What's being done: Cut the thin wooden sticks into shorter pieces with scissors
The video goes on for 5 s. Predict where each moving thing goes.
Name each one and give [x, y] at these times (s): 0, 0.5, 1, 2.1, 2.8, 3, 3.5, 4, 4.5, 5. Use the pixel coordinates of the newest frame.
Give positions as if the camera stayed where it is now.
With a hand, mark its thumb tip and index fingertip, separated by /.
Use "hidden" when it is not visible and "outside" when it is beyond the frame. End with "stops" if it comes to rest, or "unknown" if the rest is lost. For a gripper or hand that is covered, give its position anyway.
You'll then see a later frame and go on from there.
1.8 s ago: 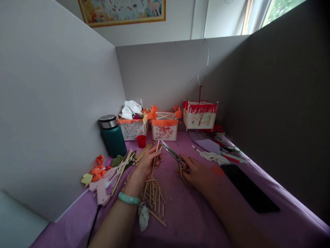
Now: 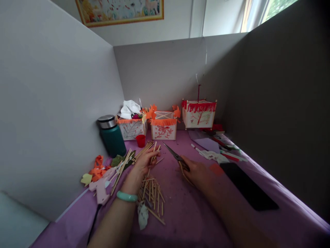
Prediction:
left hand: [160, 152]/[160, 147] [161, 153]/[159, 150] [160, 152]/[159, 148] [161, 147]/[163, 151] [163, 149]/[164, 152] [163, 149]/[163, 155] [162, 150]/[163, 156] [162, 149]/[162, 152] [161, 150]/[163, 149] [162, 150]/[162, 154]

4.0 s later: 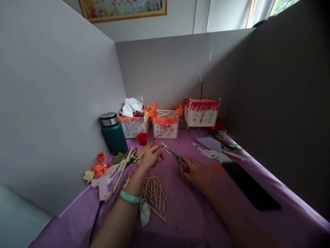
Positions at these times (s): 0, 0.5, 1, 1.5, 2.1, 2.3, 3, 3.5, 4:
pair of thin wooden sticks: [156, 158] [156, 158] [156, 158] [156, 160] [155, 159] [156, 159] [155, 159] [166, 156] [169, 159]
right hand: [182, 166]/[180, 158] [183, 166]/[180, 161] [183, 167]/[180, 159] [183, 168]/[180, 164] [182, 167]/[180, 159] [183, 167]/[180, 159] [180, 162]/[181, 157] [172, 165]/[173, 161] [174, 165]/[174, 163]

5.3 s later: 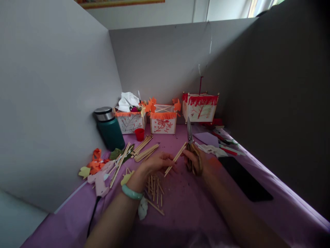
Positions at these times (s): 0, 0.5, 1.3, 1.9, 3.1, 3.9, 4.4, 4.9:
pair of thin wooden sticks: [175, 159] [177, 159] [176, 160] [175, 164] [172, 164] [170, 166] [169, 167] [167, 164]
left hand: [178, 165]/[175, 164] [180, 162]/[180, 165] [181, 164]/[179, 168] [181, 160]/[179, 165] [181, 159]/[177, 164] [180, 162]/[178, 163] [181, 160]/[179, 162] [178, 156]/[177, 160]

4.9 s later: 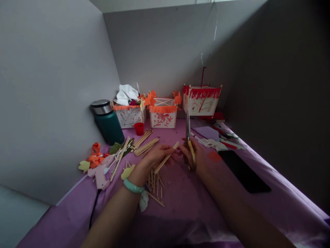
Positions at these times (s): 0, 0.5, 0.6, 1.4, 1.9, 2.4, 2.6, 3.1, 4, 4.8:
gold-handled scissors: [189, 141] [177, 145] [176, 145] [176, 146] [179, 145] [175, 147] [175, 147] [175, 147] [174, 147] [178, 147]
pair of thin wooden sticks: [167, 158] [155, 148] [155, 148] [155, 147] [156, 146] [154, 148] [154, 149] [154, 150] [153, 149] [156, 148]
left hand: [178, 150]/[177, 154] [167, 140]/[164, 142] [166, 141]/[164, 143] [166, 138]/[163, 144] [165, 140]/[164, 139] [164, 140]/[160, 142] [164, 140]/[160, 142] [164, 140]/[160, 141] [162, 139]/[158, 140] [157, 134]/[155, 133]
right hand: [179, 144]/[182, 139] [180, 153]/[178, 145] [181, 153]/[178, 145] [182, 152]/[179, 145] [180, 152]/[180, 147] [180, 154]/[178, 146] [180, 154]/[177, 147] [179, 153]/[177, 146] [179, 154]/[177, 148] [172, 154]/[173, 149]

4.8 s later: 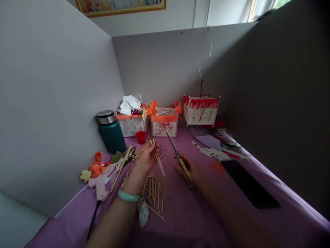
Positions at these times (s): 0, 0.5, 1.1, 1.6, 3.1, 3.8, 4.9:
gold-handled scissors: [178, 157] [182, 153] [196, 147] [197, 147] [188, 149] [176, 155] [177, 156]
pair of thin wooden sticks: [157, 157] [163, 153] [171, 160] [177, 158] [162, 158] [155, 159] [154, 160]
left hand: [158, 143]/[156, 142] [159, 143]/[157, 144] [168, 156]/[168, 154] [178, 161]/[178, 165] [171, 152]/[169, 151] [165, 147]/[160, 147] [164, 149]/[160, 150]
right hand: [173, 164]/[174, 159] [174, 161]/[176, 157] [187, 154]/[188, 149] [185, 151]/[188, 147] [181, 155]/[184, 150] [181, 163]/[179, 156] [180, 163]/[179, 159]

